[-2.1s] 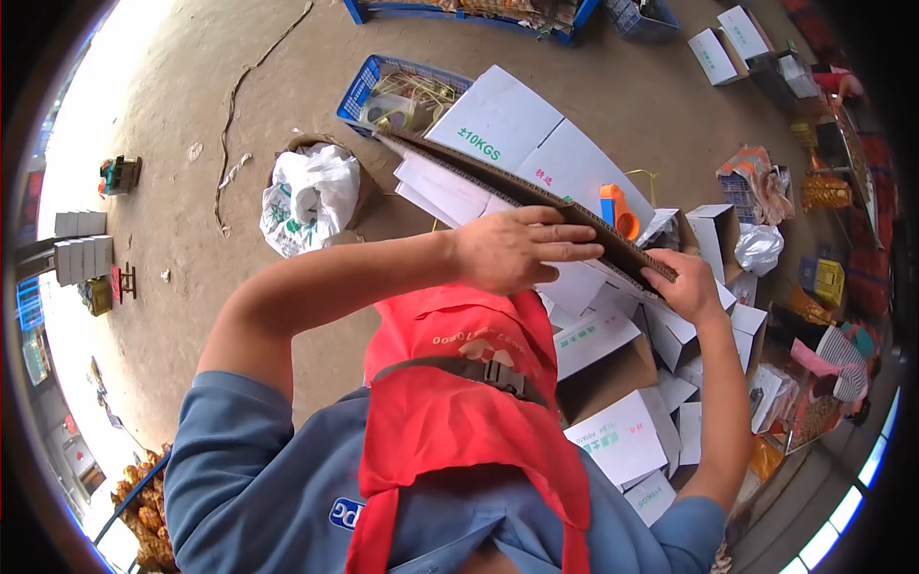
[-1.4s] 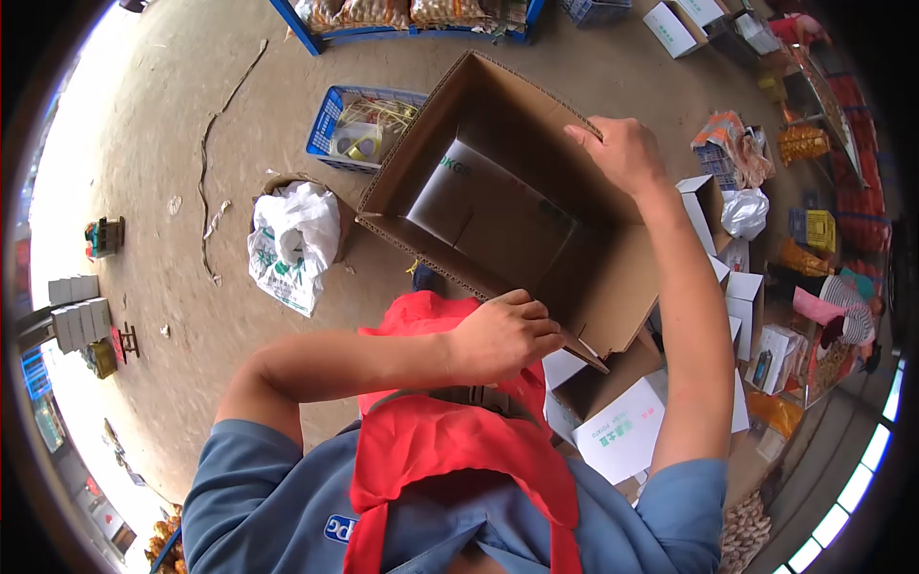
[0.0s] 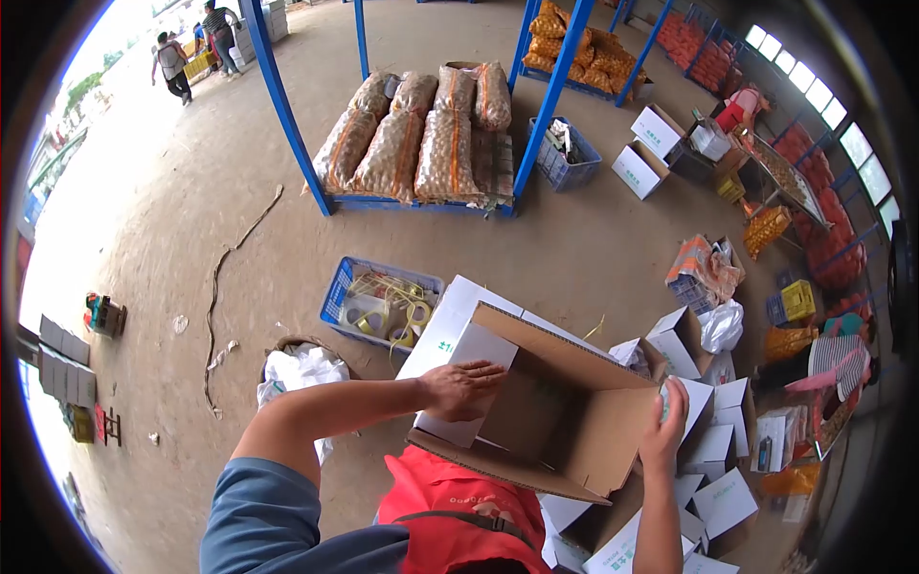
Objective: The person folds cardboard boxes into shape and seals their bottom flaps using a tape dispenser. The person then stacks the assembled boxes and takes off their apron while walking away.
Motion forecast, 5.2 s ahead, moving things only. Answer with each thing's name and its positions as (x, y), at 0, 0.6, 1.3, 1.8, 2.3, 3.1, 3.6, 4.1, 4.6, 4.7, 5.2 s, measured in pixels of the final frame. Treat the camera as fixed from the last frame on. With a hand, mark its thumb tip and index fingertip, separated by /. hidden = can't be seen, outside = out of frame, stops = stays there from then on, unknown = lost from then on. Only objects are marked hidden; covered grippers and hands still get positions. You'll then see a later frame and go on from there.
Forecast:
left hand: (480, 415)/(501, 381) (511, 424)/(545, 398) (535, 430)/(578, 425) (541, 425)/(565, 411) (487, 478)/(500, 453) (517, 392)/(531, 357) (545, 429)/(552, 387) (546, 435)/(555, 391) (547, 434)/(551, 392) stops
right hand: (659, 397)/(669, 382) (578, 462)/(584, 429) (604, 383)/(615, 359) (561, 433)/(574, 417) (570, 424)/(577, 418) (596, 427)/(622, 415) (600, 425)/(612, 417) (604, 390)/(601, 388) (584, 387)/(585, 386) (586, 387)/(583, 386) (584, 390)/(593, 391)

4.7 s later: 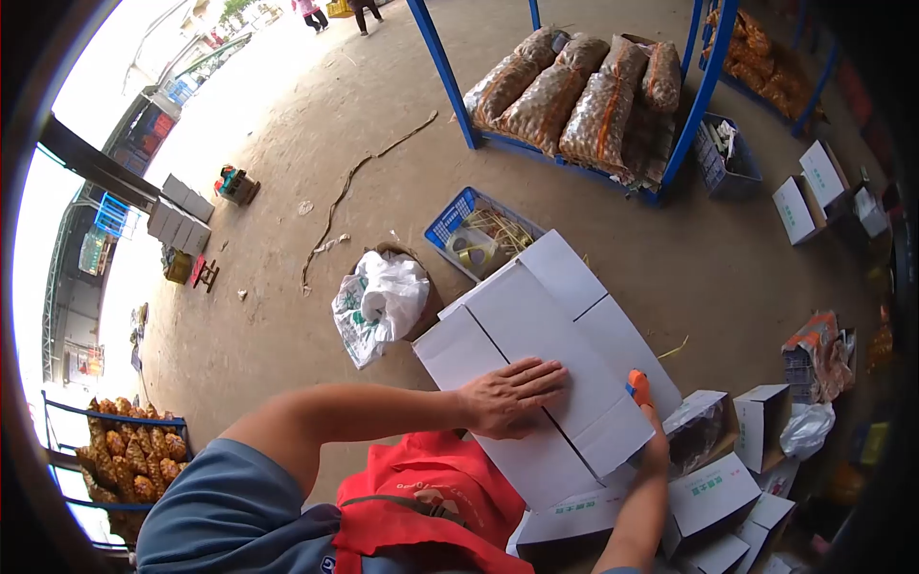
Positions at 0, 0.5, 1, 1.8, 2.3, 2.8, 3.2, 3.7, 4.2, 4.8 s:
white cardboard potato box: (534, 390) (541, 393) (543, 397) (520, 385) (535, 392) (537, 399) (539, 394) (523, 384) (515, 373) (495, 366)
orange and blue tape dispenser: (639, 387) (640, 403) (690, 474) (576, 430) (578, 439) (544, 430) (561, 422) (574, 432) (540, 385) (540, 395)
left hand: (531, 432)/(563, 388) (528, 429)/(557, 391) (529, 425)/(559, 389) (524, 424)/(551, 395) (525, 426)/(554, 392) (526, 428)/(557, 395) (524, 421)/(558, 388) (477, 367)/(508, 344) (473, 367)/(502, 341) (486, 349)/(488, 367)
right hand: (629, 411)/(628, 408) (624, 412)/(636, 421) (691, 495)/(690, 480) (553, 460)/(555, 446) (562, 482)/(552, 446) (546, 460)/(542, 456) (567, 444)/(554, 447) (575, 446)/(560, 451) (520, 390)/(527, 402) (514, 401)/(526, 403)

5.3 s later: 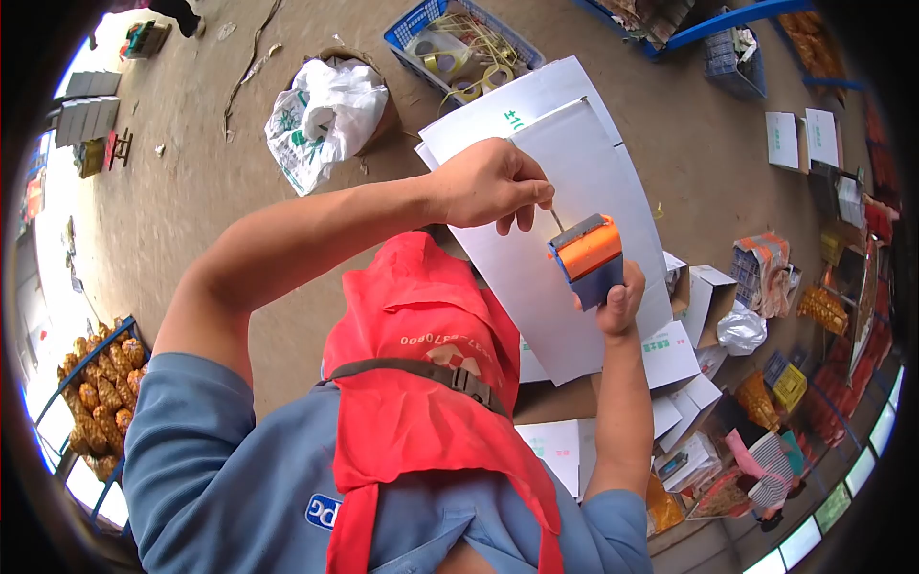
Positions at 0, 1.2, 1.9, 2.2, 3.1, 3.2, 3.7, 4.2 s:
white cardboard potato box: (560, 237) (552, 234) (557, 232) (546, 232) (555, 236) (550, 236) (542, 240) (535, 233)
orange and blue tape dispenser: (587, 260) (594, 267) (591, 267) (583, 256) (612, 327) (614, 328) (633, 389) (613, 351)
left hand: (553, 190)/(541, 209) (495, 130)/(486, 143) (480, 148)/(498, 148) (501, 191)/(535, 148) (550, 284)/(591, 239) (550, 297)/(589, 251) (544, 287)/(586, 245) (540, 280)/(593, 252)
right hand: (616, 288)/(588, 278) (598, 284)/(592, 282) (595, 284)/(590, 281) (590, 273)/(585, 272) (619, 333)/(627, 357) (620, 338)/(627, 358) (637, 405)/(635, 397) (614, 361)/(617, 365)

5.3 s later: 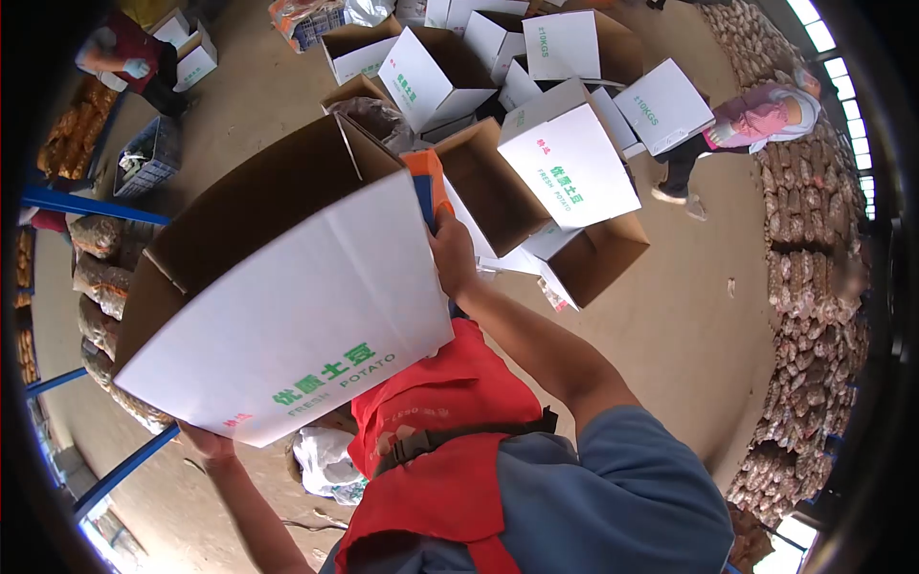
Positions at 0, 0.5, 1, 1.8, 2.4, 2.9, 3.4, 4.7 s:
white cardboard potato box: (294, 287) (448, 252) (649, 182) stops
white cardboard potato box: (254, 264) (254, 264) (254, 264) (311, 293) (307, 318) (309, 404) (309, 370) (264, 301)
orange and blue tape dispenser: (427, 187) (652, 184) (773, 187) (500, 275) (384, 222) (275, 225) (262, 219) (160, 259)
left hand: (173, 404)/(188, 374) (374, 189)/(391, 164) (484, 163)/(497, 173) (359, 329)/(336, 301) (278, 381)/(279, 351) (233, 434)/(239, 417) (223, 386)/(230, 366) (241, 324)/(227, 271)
right hand: (413, 215)/(425, 228) (618, 212)/(608, 218) (774, 195)/(761, 187) (553, 285)/(547, 284) (436, 246)/(424, 243) (291, 247)/(299, 238) (269, 244)/(274, 240) (261, 216)/(262, 195)

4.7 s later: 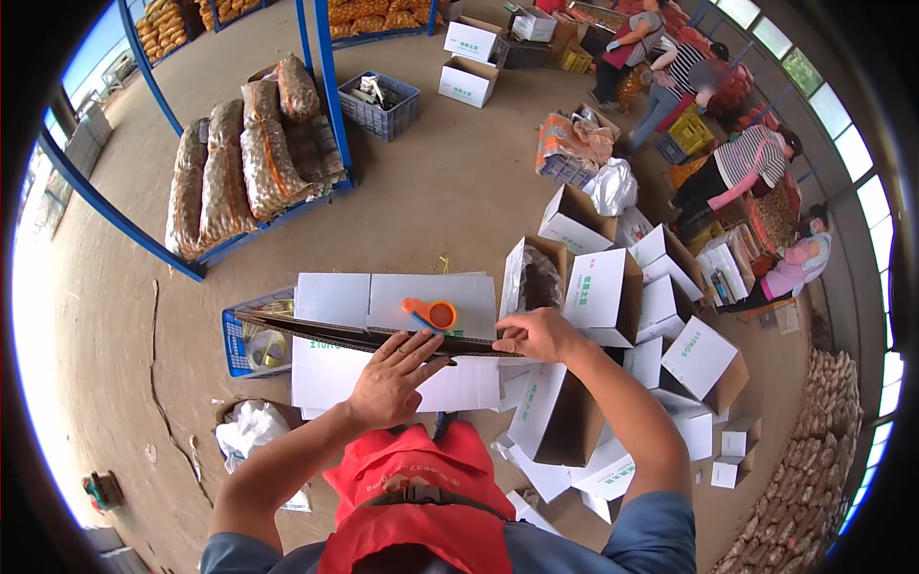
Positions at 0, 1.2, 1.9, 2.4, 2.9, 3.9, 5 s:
white cardboard potato box: (381, 340) (394, 379) (406, 367) (392, 361) (406, 358) (403, 365) (394, 371)
left hand: (410, 391)/(445, 358) (391, 441)/(402, 428) (447, 446)/(459, 437) (290, 358)/(276, 329) (342, 408)/(351, 350) (388, 392)/(412, 356) (409, 378)/(422, 366)
right hand: (496, 352)/(498, 329) (439, 320)/(440, 307) (388, 296)/(400, 287) (386, 298)/(401, 291) (387, 298)/(404, 291) (468, 405)/(454, 382) (415, 376)/(429, 352)

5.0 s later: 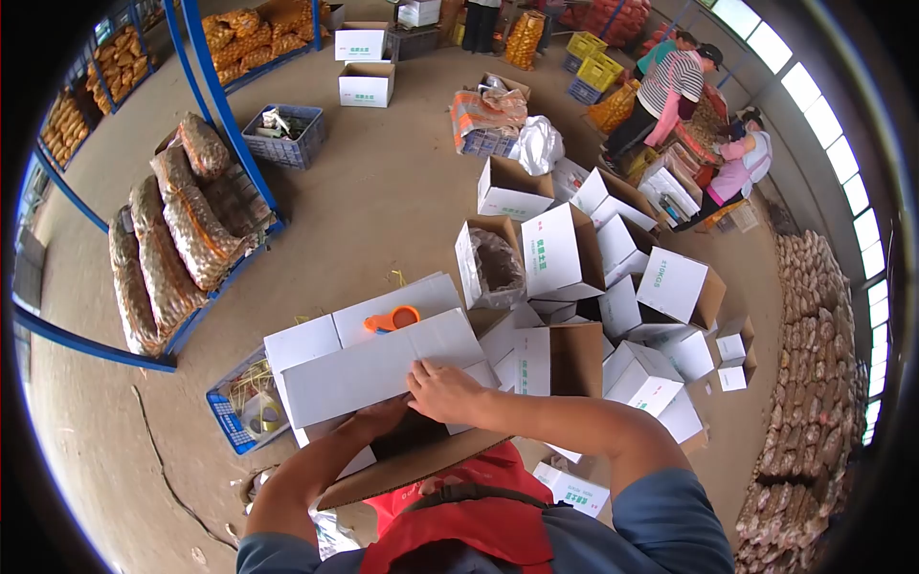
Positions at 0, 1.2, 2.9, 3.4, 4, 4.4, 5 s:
white cardboard potato box: (391, 402) (391, 393) (393, 426) (388, 427) (371, 403) (361, 409) (341, 425)
orange and blue tape dispenser: (391, 320) (391, 320) (417, 365) (419, 390) (411, 390) (375, 396) (375, 417)
left hand: (406, 401)/(414, 385) (376, 395)/(355, 359) (390, 402)/(362, 373) (389, 403)/(360, 377) (375, 400)/(356, 369) (363, 407)/(359, 381) (352, 417)/(368, 416)
right hand: (413, 402)/(417, 374) (436, 403)/(420, 378) (448, 319)/(434, 328) (439, 394)/(428, 396) (427, 392)/(436, 397) (394, 392)/(408, 393) (399, 417)/(395, 405)

